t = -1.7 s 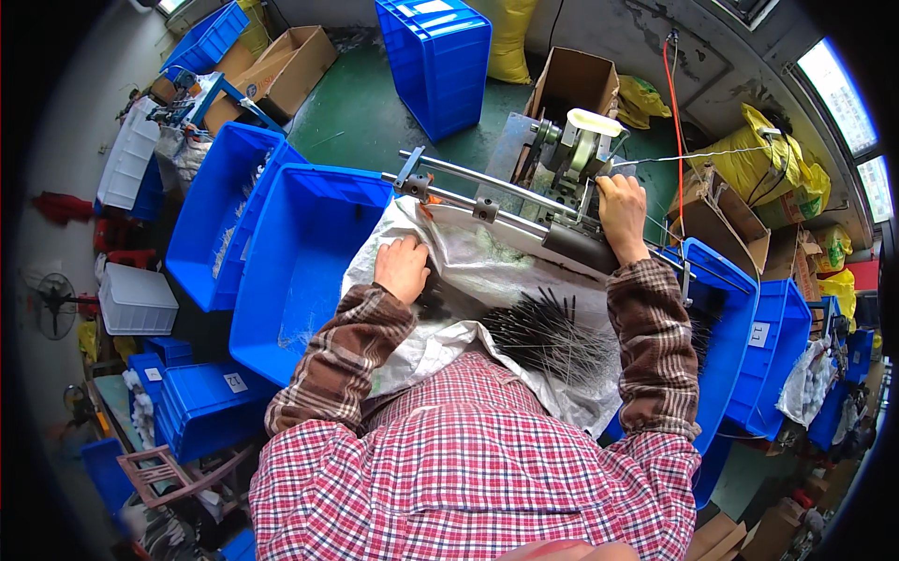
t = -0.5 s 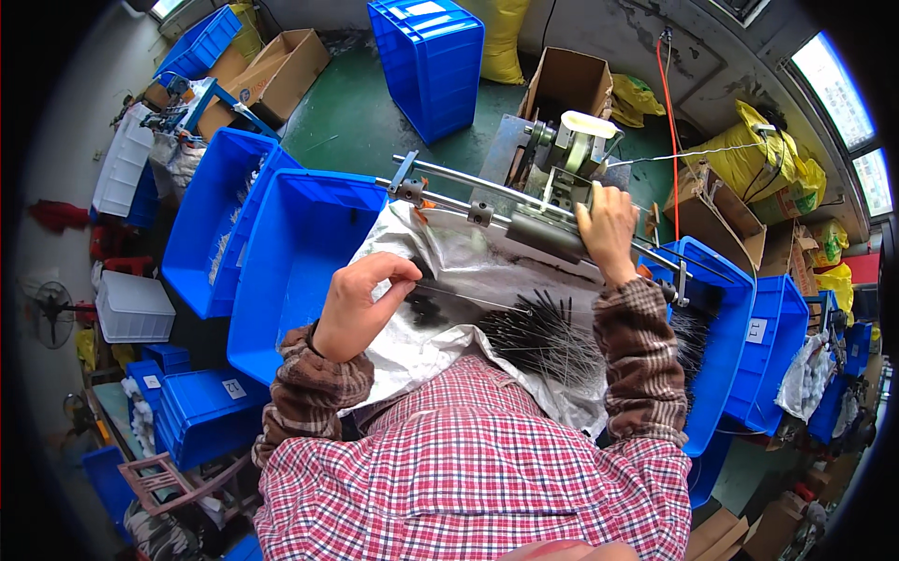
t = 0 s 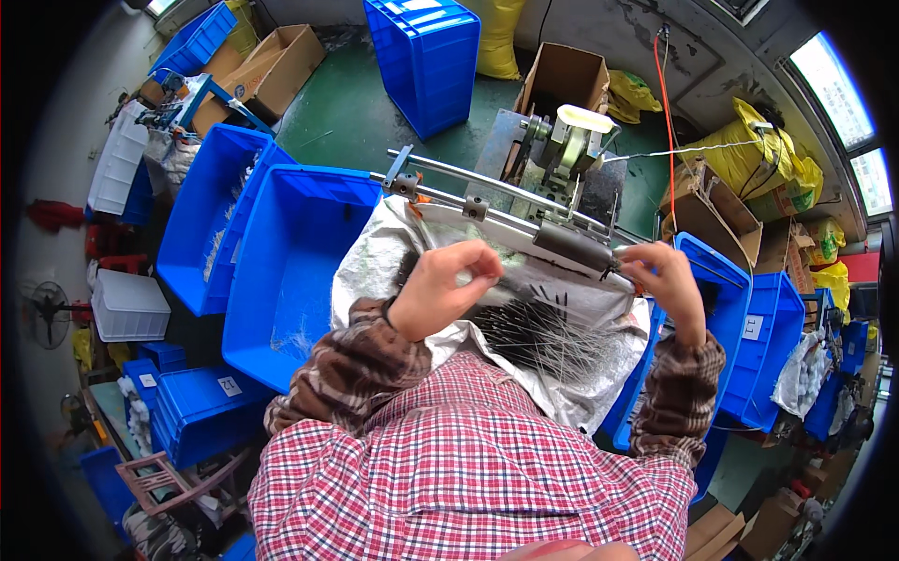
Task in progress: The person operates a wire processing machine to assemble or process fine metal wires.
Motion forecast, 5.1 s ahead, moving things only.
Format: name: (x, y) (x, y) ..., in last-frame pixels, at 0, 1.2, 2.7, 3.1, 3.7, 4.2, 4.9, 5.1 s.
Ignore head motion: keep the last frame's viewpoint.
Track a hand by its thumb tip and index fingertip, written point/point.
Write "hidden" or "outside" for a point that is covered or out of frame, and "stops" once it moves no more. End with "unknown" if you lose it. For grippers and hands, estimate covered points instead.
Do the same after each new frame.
sliding machine carriage with dark cylinder: (572, 245) (570, 245) (571, 243) (569, 243) (569, 245) (525, 225) (563, 241) (563, 241)
thin wire brush with black tip: hidden hidden hidden hidden hidden (461, 282) (561, 288) hidden
left hand: (490, 280)/(494, 272) (402, 264)/(405, 260) (468, 258)/(470, 230) (415, 270)/(412, 259) (403, 268)/(405, 263) (412, 266)/(414, 261) (517, 272)/(519, 259) (509, 258)/(511, 234)
right hand: (625, 270)/(622, 254) (591, 192)/(599, 173) (590, 199)/(588, 196) (590, 185)/(586, 177) (591, 199)/(598, 177) (558, 193)/(576, 174) (585, 288)/(584, 261) (568, 232)/(568, 224)

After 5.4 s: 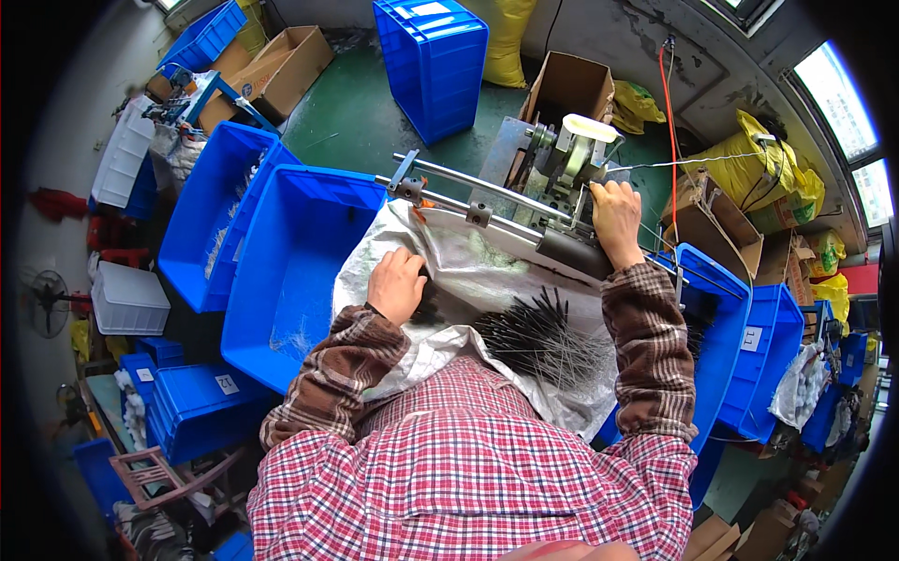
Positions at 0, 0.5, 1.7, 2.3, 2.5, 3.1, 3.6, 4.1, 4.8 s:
thin wire brush with black tip: hidden hidden hidden hidden hidden hidden (479, 307) (502, 290) hidden
left hand: (421, 278)/(422, 263) (412, 285)/(411, 278) (435, 283)/(442, 275) (513, 343)/(521, 317) (504, 360)/(513, 342) (497, 348)/(496, 346) (430, 287)/(428, 281) (448, 269)/(449, 259) (505, 260)/(507, 247)
right hand: (594, 196)/(590, 188) (595, 193)/(588, 182) (635, 217)/(634, 215) (601, 201)/(597, 196) (596, 197)/(591, 189) (596, 194)/(588, 183) (593, 220)/(616, 204) (592, 211)/(604, 199) (573, 237)/(571, 232)

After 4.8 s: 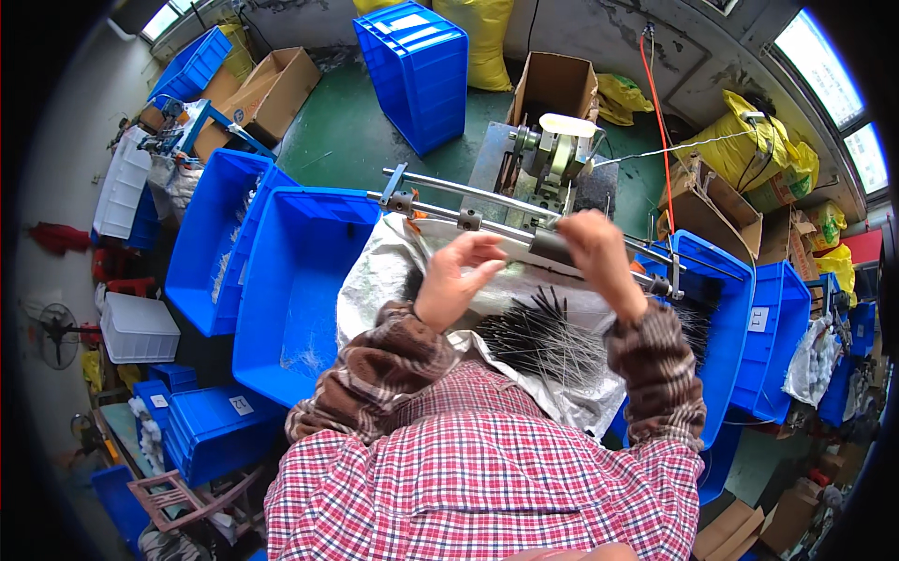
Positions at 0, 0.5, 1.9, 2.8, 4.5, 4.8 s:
thin wire brush with black tip: hidden hidden hidden hidden (431, 306) (498, 312)
left hand: (499, 264)/(501, 250) (412, 283)/(409, 274) (437, 290)/(440, 283) (419, 288)/(416, 271) (372, 296)/(374, 284) (444, 285)/(442, 274)
right hand: (565, 235)/(563, 230) (584, 190)/(579, 184) (603, 200)/(608, 193) (587, 192)/(585, 188) (573, 210)/(589, 189) (628, 206)/(625, 200)

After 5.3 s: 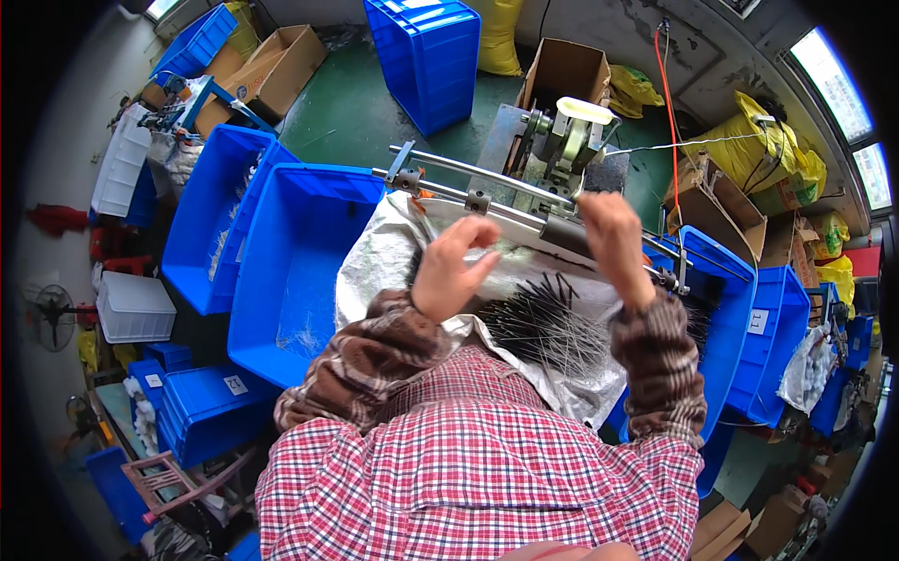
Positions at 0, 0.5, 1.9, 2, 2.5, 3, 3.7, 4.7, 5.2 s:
sliding machine carriage with dark cylinder: (567, 236) (577, 238) (555, 228) (532, 222) (569, 237) stops
thin wire brush with black tip: hidden hidden (435, 285) (443, 285) (501, 296) (536, 252) hidden hidden hidden
thin wire brush with black tip: hidden hidden hidden hidden hidden hidden hidden (426, 278) (472, 291)
left hand: (495, 254)/(492, 239) (415, 299)/(415, 290) (376, 286)/(373, 279) (383, 285)/(382, 277) (443, 276)/(443, 266) (521, 253)/(517, 239) (408, 298)/(407, 288) (369, 279)/(368, 270) (412, 278)/(409, 265)
right hand: (583, 212)/(580, 204) (597, 179)/(592, 171) (582, 198)/(601, 178) (564, 190)/(582, 172) (626, 194)/(627, 187) (553, 251)/(549, 237) (596, 179)/(590, 171) (590, 202)/(612, 182) (613, 188)/(617, 181)

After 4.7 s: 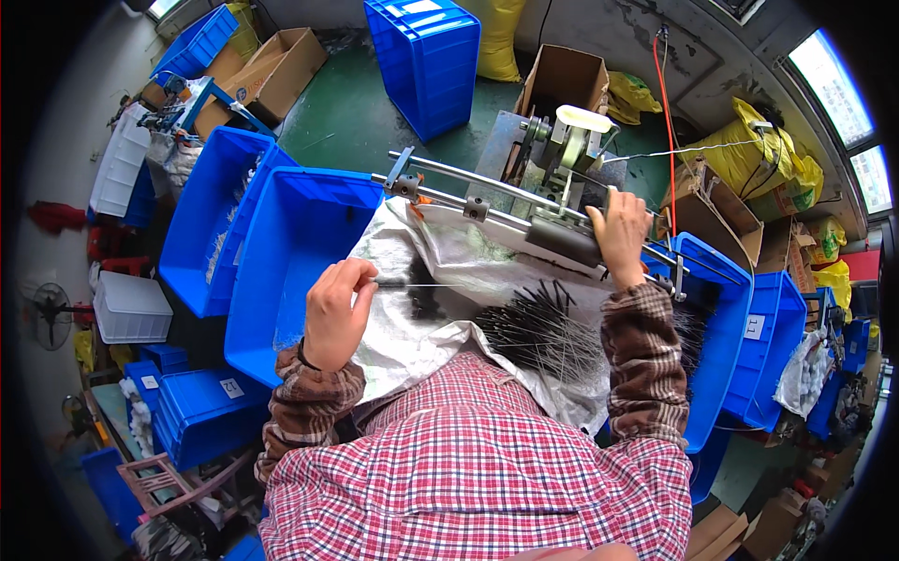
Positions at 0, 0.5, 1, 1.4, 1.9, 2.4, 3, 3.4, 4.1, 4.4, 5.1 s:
thin wire brush with black tip: (424, 285) (471, 298) (550, 278) hidden hidden hidden hidden hidden hidden hidden hidden
thin wire brush with black tip: hidden hidden hidden hidden hidden (439, 295) (490, 302) (538, 273) hidden hidden hidden
left hand: (367, 285)/(367, 276) (411, 284)/(408, 271) (525, 270)/(521, 260) (438, 295)/(441, 279) (414, 306)/(417, 300) (389, 291)/(389, 289) (432, 288)/(432, 282) (525, 275)/(526, 264) (418, 317)/(419, 311) (414, 321)/(416, 314) (381, 301)/(383, 294)
right hand: (588, 210)/(611, 189) (611, 196)/(615, 189) (556, 287)/(555, 268) (594, 186)/(591, 181) (593, 186)/(589, 177) (583, 208)/(605, 188) (626, 202)/(626, 196) (544, 284)/(541, 269) (592, 186)/(590, 180) (592, 185)/(588, 177) (576, 204)/(599, 185)

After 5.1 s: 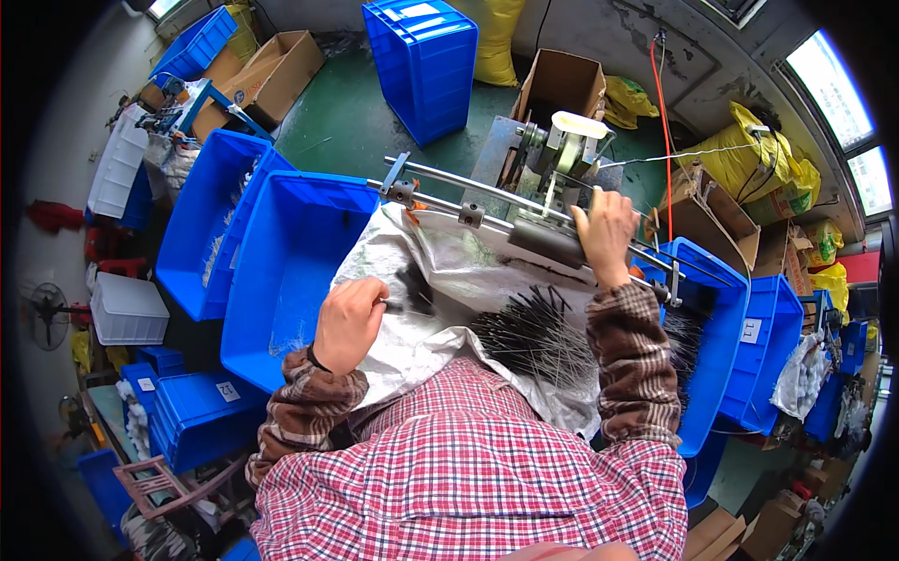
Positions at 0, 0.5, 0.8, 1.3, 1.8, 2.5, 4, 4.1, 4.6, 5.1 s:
sliding machine carriage with dark cylinder: (546, 243) (568, 252) stops
thin wire brush with black tip: (426, 313) (453, 317) (523, 316) hidden hidden hidden hidden hidden hidden hidden
thin wire brush with black tip: hidden hidden hidden hidden hidden (431, 287) (556, 284) (537, 273) hidden hidden
left hand: (377, 305)/(378, 299) (387, 297)/(384, 288) (477, 294)/(474, 282) (475, 272)/(474, 249) (411, 290)/(410, 278) (396, 285)/(399, 277) (524, 276)/(524, 265) (532, 272)/(531, 255) (421, 289)/(422, 270) (411, 296)/(412, 288)
right hand: (572, 209)/(595, 190) (614, 203)/(616, 197) (629, 264)/(627, 257) (586, 205)/(582, 201) (588, 192)/(584, 184) (591, 195)/(590, 181) (573, 297)/(572, 278) (537, 290)/(537, 273) (590, 193)/(584, 184) (592, 202)/(600, 184)

